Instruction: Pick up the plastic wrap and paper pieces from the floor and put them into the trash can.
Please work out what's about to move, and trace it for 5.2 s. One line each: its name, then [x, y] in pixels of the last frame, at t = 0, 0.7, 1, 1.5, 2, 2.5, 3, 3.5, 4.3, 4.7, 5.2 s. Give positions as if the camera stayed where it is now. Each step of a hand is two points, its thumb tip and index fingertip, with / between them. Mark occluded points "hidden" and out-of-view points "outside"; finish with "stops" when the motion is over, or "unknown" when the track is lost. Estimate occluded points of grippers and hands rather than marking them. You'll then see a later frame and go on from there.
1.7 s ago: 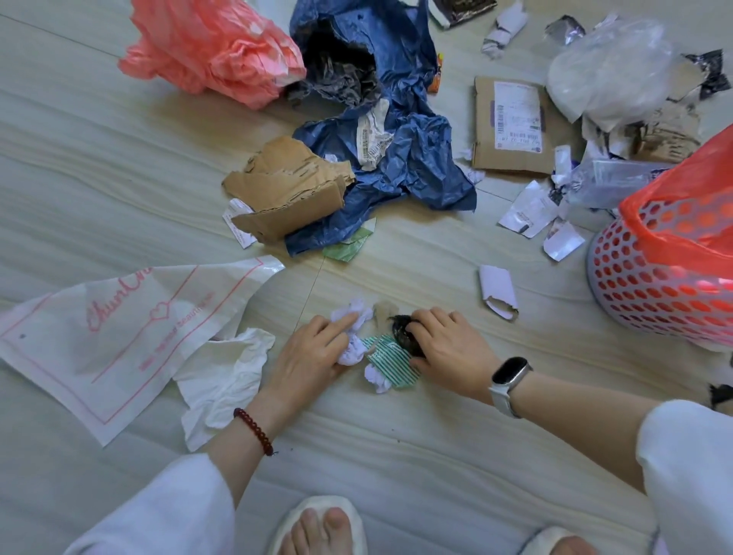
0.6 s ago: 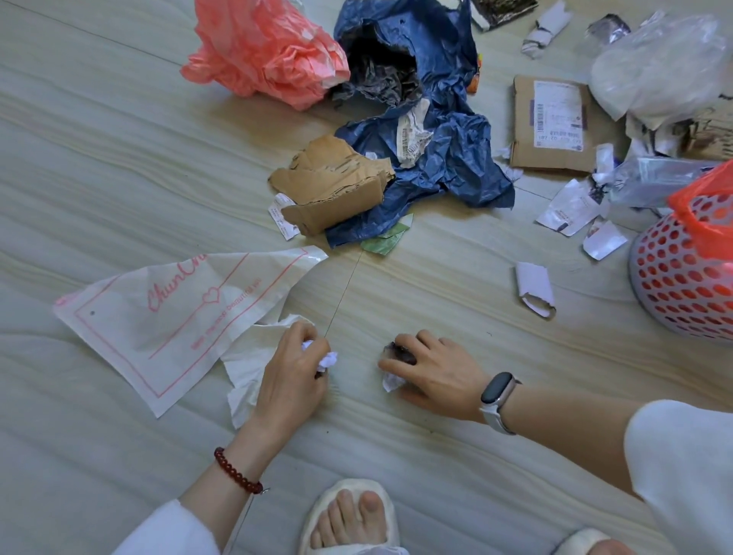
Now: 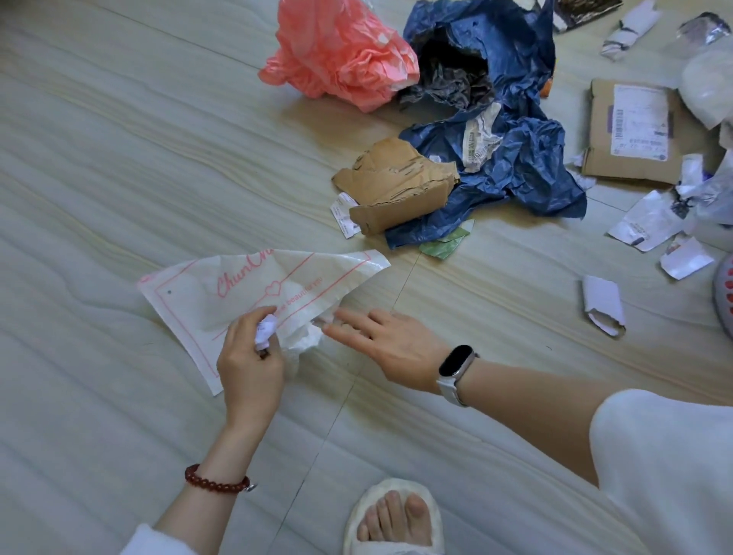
trash can with red liner: [725, 295] [725, 295] [725, 295] [725, 295] [725, 295] outside outside stops
white plastic bag with pink print: [246, 300] [246, 300] [246, 300] [246, 300] [246, 300] [246, 300] [246, 300] [246, 300] [423, 246] [452, 220] [572, 212]
white tissue sheet: [300, 340] [333, 359] [419, 336] outside outside outside outside hidden hidden hidden hidden
crumpled white paper: [266, 332] [248, 339] [333, 323] outside outside outside hidden hidden hidden hidden hidden
green striped wrapper with scraps: [372, 372] [281, 372] [281, 372] hidden hidden hidden hidden hidden hidden hidden hidden
left hand: [262, 330]/[271, 310] [262, 332]/[266, 324] [352, 316]/[360, 315] outside outside outside outside [323, 294]/[317, 233] [382, 220]/[396, 202] [421, 172]/[439, 161] [520, 209]/[525, 195]
right hand: [380, 341]/[322, 320] [389, 381]/[392, 379] [463, 328]/[457, 325] outside outside outside outside [395, 271]/[389, 236] [426, 216]/[412, 213] [471, 200]/[455, 202] [572, 179]/[566, 174]

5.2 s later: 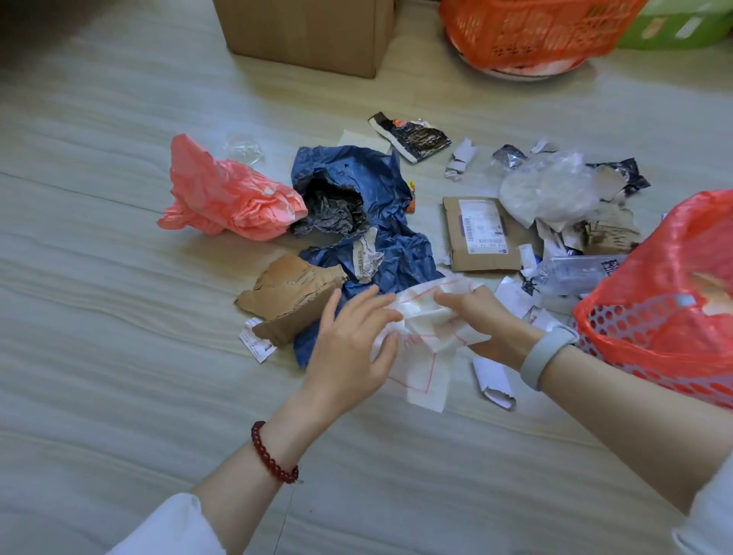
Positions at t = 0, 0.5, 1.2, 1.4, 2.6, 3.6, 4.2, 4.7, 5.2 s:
trash can with red liner: [670, 298] [670, 298] [670, 298] [670, 298] [670, 298] [617, 338] [640, 354] [657, 350] [677, 337]
white plastic bag with pink print: [429, 332] [421, 324] [421, 350] [445, 380] [472, 360] outside [654, 340] outside [694, 338]
torn brown cardboard: [290, 295] [295, 285] [192, 319] stops
green wrapper: [354, 352] [354, 352] [354, 352] [354, 352] [377, 303] hidden hidden hidden hidden
left hand: [392, 333]/[396, 317] [271, 307]/[278, 290] [273, 354]/[289, 318] [290, 349]/[281, 312] [353, 313]/[368, 294] [711, 233]/[710, 207] [652, 247]/[680, 195] [677, 244]/[699, 197] [684, 248]/[697, 198]
right hand: [432, 293]/[428, 289] [443, 280]/[445, 279] [438, 304]/[442, 303] [453, 331]/[456, 331] [457, 311]/[453, 296] outside [643, 337]/[627, 320] outside/[723, 266] [703, 363]/[670, 308]

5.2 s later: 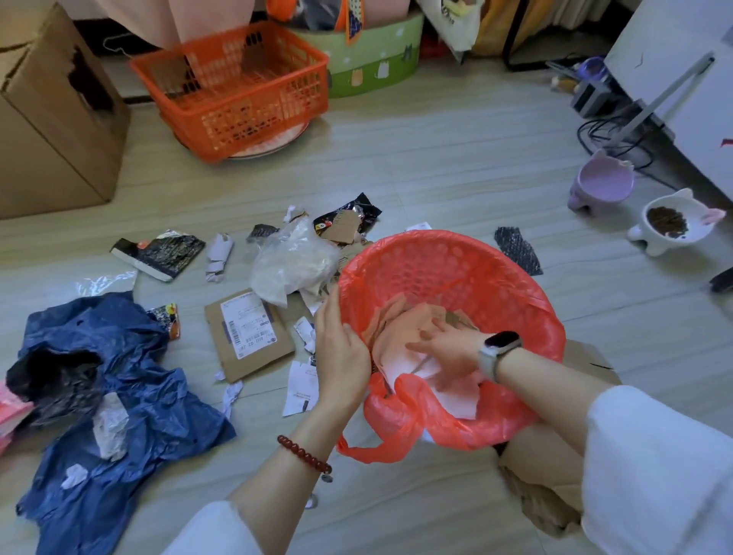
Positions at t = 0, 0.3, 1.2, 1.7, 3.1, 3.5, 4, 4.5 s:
trash can with red liner: [449, 338] [471, 286] [498, 282] stops
white plastic bag with pink print: [421, 364] [447, 294] stops
folded white paper: [294, 488] [294, 488] [294, 488] [301, 492] [264, 394] [260, 387] [255, 396] hidden
black bubble wrap piece: hidden hidden hidden hidden [327, 337] [327, 337] [327, 337] [325, 416]
white paper with green logo: [301, 387] [320, 379] [355, 364] [366, 414] [308, 507] stops
clear bottle with purple cap: [394, 295] [394, 295] [394, 295] [394, 295] [394, 295] [382, 339] [398, 331] [395, 341]
left hand: [342, 324]/[336, 278] [386, 284]/[374, 244] [302, 425]/[314, 395] [307, 489]/[296, 479] [259, 408]/[266, 400] [240, 424]/[267, 383] [263, 395]/[275, 379] [309, 387]/[303, 344]
right hand: [431, 385]/[404, 341] [444, 303]/[434, 283] [356, 389]/[344, 358] [383, 439]/[377, 424] [374, 414]/[372, 407] [354, 411]/[353, 400] [405, 376]/[388, 373] [366, 414]/[369, 402]

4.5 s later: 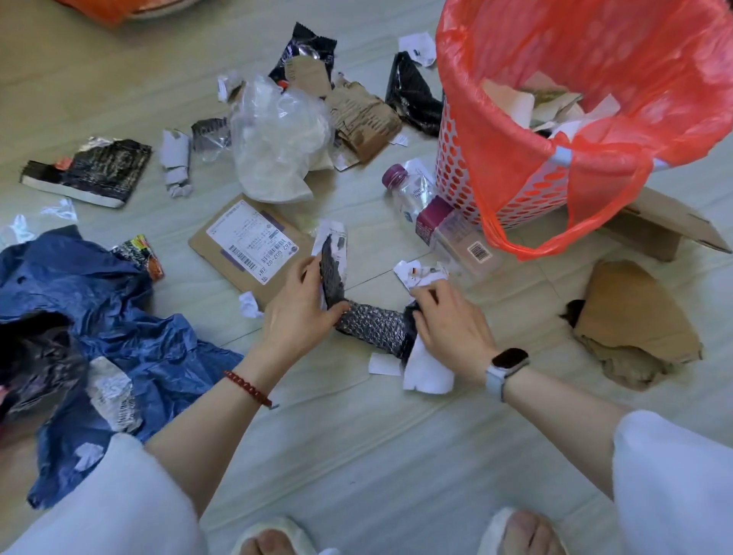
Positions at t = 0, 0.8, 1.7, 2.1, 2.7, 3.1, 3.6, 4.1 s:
black bubble wrap piece: [373, 326] [392, 356] [374, 370] [348, 340] [353, 319] [295, 299] [336, 345] [342, 370]
left hand: [347, 298]/[325, 248] [397, 387]/[381, 350] [340, 371]/[345, 349] [358, 342]/[367, 337] [358, 289]/[384, 307] [309, 312]/[310, 304] [342, 364]/[323, 338] [358, 382]/[344, 357]
right hand: [420, 314]/[419, 300] [418, 361]/[424, 306] [451, 350]/[457, 346] [428, 309]/[436, 310] [362, 337]/[363, 307] [429, 341]/[434, 317] [437, 371]/[442, 315] [443, 377]/[440, 326]

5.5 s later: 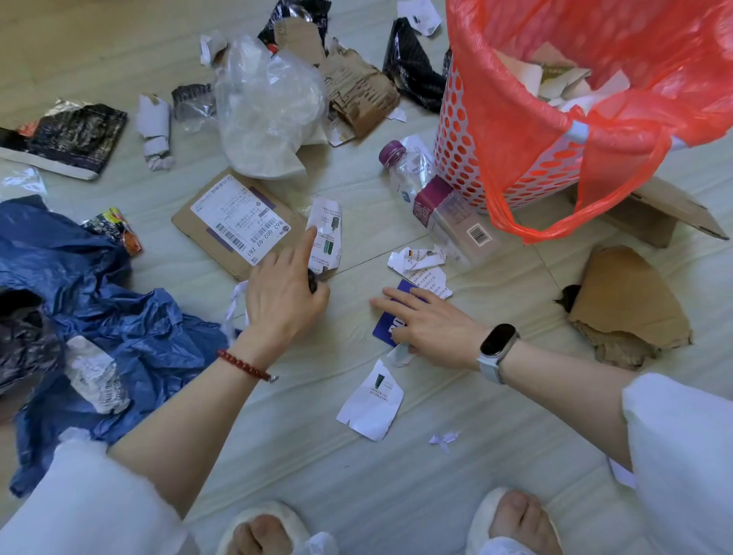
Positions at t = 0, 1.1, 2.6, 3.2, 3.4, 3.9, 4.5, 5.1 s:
black bubble wrap piece: [310, 281] [328, 318] [287, 333] [294, 332] [306, 333] [370, 326] [514, 49] outside
blue BOSIE tag: [395, 317] hidden [340, 315] [381, 393] [396, 422] [567, 357] hidden hidden
white paper with green logo: [371, 402] [371, 402] [371, 402] [370, 427] [381, 409] [419, 469] outside hidden
long white wrapper with green print: [324, 235] [345, 271] [327, 317] [340, 431] [363, 404] [408, 469] outside hidden
torn printed paper scrap: [420, 269] [410, 285] hidden hidden hidden hidden hidden hidden
left hand: [316, 276]/[312, 228] [331, 321]/[331, 302] [286, 329]/[284, 325] [297, 338]/[293, 329] [308, 339]/[307, 330] [386, 336]/[388, 326] outside outside
right hand: [426, 350]/[413, 349] [427, 282]/[420, 275] [373, 305]/[336, 286] [416, 422]/[385, 413] [408, 403]/[397, 396] [473, 512]/[454, 480] outside outside

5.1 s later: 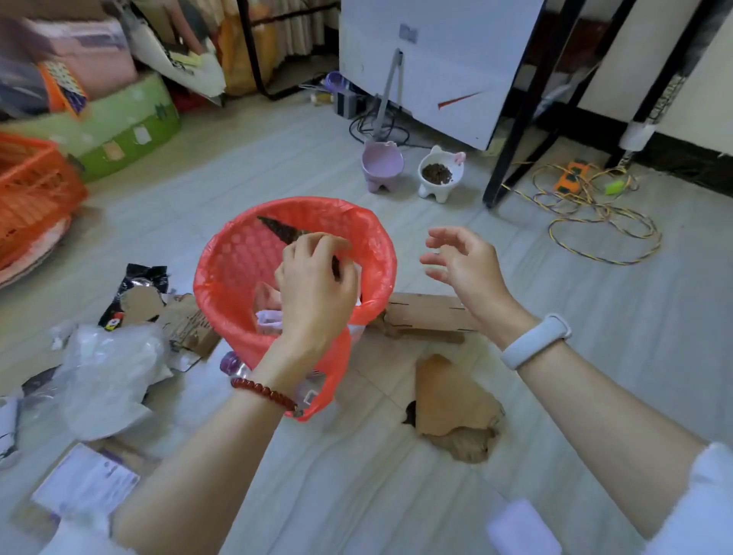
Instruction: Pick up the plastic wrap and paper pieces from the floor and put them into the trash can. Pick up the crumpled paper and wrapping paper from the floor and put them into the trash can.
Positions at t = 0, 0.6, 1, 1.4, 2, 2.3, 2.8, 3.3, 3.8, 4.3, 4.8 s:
trash can with red liner: [292, 286] [292, 286] [292, 286] [292, 286] [292, 286] [292, 286] [302, 277] [209, 129] [184, 105] [207, 140] [205, 146]
white foam block: [523, 530] [523, 530] [523, 530] [523, 530] [496, 430] [359, 289] [179, 158] stops
white printed wrapper scrap: hidden outside outside [710, 464] [561, 363] [458, 232] [307, 297] [307, 297] hidden hidden hidden
left hand: [348, 259]/[355, 249] [537, 460]/[542, 444] [567, 502]/[576, 455] [589, 535]/[578, 480] [526, 437]/[517, 390] [428, 252]/[405, 218] [228, 308]/[199, 281] [101, 141]/[97, 121] [132, 130]/[107, 108] [169, 144]/[156, 141] [248, 277]/[240, 255]
right hand: [450, 250]/[433, 233] [629, 502]/[628, 467] [709, 491]/outside [718, 483]/[709, 467] [578, 367]/[565, 346] [489, 233]/[478, 217] [371, 280]/[387, 265] [296, 137]/[295, 142] [238, 117]/[255, 116] [240, 131]/[254, 139] [300, 297]/[281, 289]

